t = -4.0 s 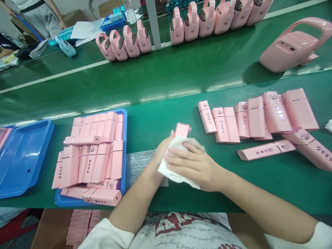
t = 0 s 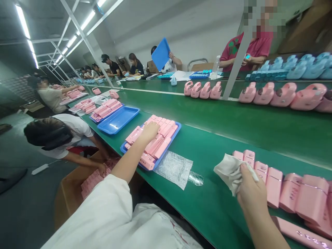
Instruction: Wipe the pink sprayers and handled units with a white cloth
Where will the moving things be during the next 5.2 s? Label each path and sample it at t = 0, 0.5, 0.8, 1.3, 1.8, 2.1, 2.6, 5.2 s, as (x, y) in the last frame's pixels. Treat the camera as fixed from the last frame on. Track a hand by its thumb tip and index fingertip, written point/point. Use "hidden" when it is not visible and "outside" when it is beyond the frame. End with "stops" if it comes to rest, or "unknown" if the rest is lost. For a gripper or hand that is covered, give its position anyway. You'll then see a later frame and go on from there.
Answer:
white cloth: (231, 172) (224, 175) (225, 162) (228, 160) (244, 167) (241, 163) (218, 162) hidden
pink sprayer: (157, 131) (182, 123) (230, 171) (226, 173) (221, 168) (220, 171) hidden (208, 168)
left hand: (153, 131)/(159, 130) (182, 134)/(181, 123) (216, 179)/(227, 186) (227, 185)/(220, 168) (224, 177)/(224, 173) (208, 153)/(225, 172) unknown
right hand: (239, 163)/(235, 163) (232, 162)/(225, 162) (243, 158)/(231, 157) (235, 159)/(227, 158) (251, 160)/(235, 154) (245, 164)/(237, 155) (213, 174)/(206, 162) unknown

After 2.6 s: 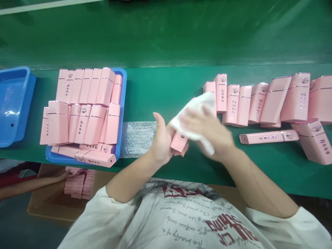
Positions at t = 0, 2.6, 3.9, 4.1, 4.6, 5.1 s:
white cloth: (194, 119) hidden (220, 113) (193, 128) (212, 123) (220, 127)
pink sprayer: hidden (183, 128) (186, 121) (183, 118) (190, 124) (198, 128)

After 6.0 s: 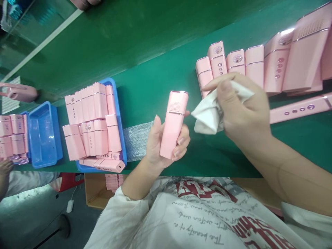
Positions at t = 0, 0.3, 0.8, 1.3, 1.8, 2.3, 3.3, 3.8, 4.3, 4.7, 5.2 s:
white cloth: (214, 111) (201, 109) (182, 108) (201, 177) (203, 158) (191, 135) (203, 105) (183, 116) (170, 153) (197, 114) (192, 124)
pink sprayer: (174, 124) (179, 122) (176, 126) (206, 78) (253, 70) (258, 66) stops
pink sprayer: (74, 142) (74, 142) (74, 142) (74, 142) (74, 142) (80, 151) (166, 133) (172, 137) (168, 131) (165, 136) (167, 133)
left hand: (158, 111)/(189, 115) (170, 113)/(192, 116) (151, 111)/(185, 118) (229, 87)/(216, 58) (250, 85)/(250, 56) (81, 152)/(66, 150) (160, 140)/(177, 133) (145, 131)/(182, 132) (131, 136)/(175, 127) (137, 139)/(180, 128) (159, 138)/(178, 130)

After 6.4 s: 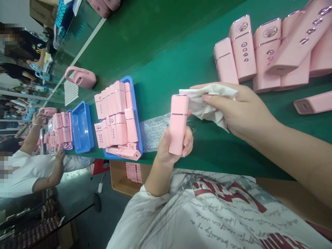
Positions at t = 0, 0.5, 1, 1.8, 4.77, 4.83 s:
white cloth: (209, 102) (208, 105) (180, 134) (202, 103) (129, 57) (141, 64)
pink sprayer: (178, 124) (178, 126) (173, 119) (181, 124) (249, 47) (249, 47)
pink unit with handle: (82, 77) (82, 77) (82, 77) (82, 77) (85, 89) (90, 96)
left hand: (166, 128)/(192, 113) (174, 127)/(187, 132) (170, 118)/(183, 124) (167, 118)/(188, 118) unknown
right hand: (200, 97)/(189, 90) (199, 101)/(188, 98) (183, 146)/(166, 145) (201, 96)/(191, 91) (115, 57)/(120, 56) (124, 63)/(129, 64)

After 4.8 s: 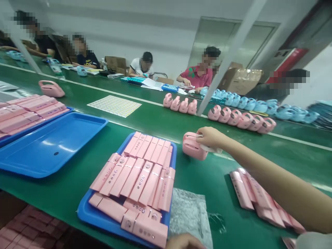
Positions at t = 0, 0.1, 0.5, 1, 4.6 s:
white cloth: (209, 147) (221, 158) (258, 237) outside hidden
pink unit with handle: (195, 146) (206, 156) (268, 235) (270, 226) (259, 225)
right hand: (199, 139)/(198, 140) (207, 148)/(207, 149) (241, 209)/(224, 189) outside unknown

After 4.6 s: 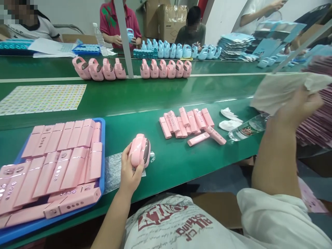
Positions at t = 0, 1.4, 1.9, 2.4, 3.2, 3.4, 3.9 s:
white cloth: hidden (137, 143) (138, 138) (150, 137) (146, 149) (142, 154) (153, 143)
pink unit with handle: (140, 151) (131, 152) (133, 149) (136, 148) (134, 148) (133, 148) (138, 158)
left hand: (141, 159)/(137, 146) (126, 161)/(119, 143) (129, 160)/(123, 143) (129, 158)/(127, 142) unknown

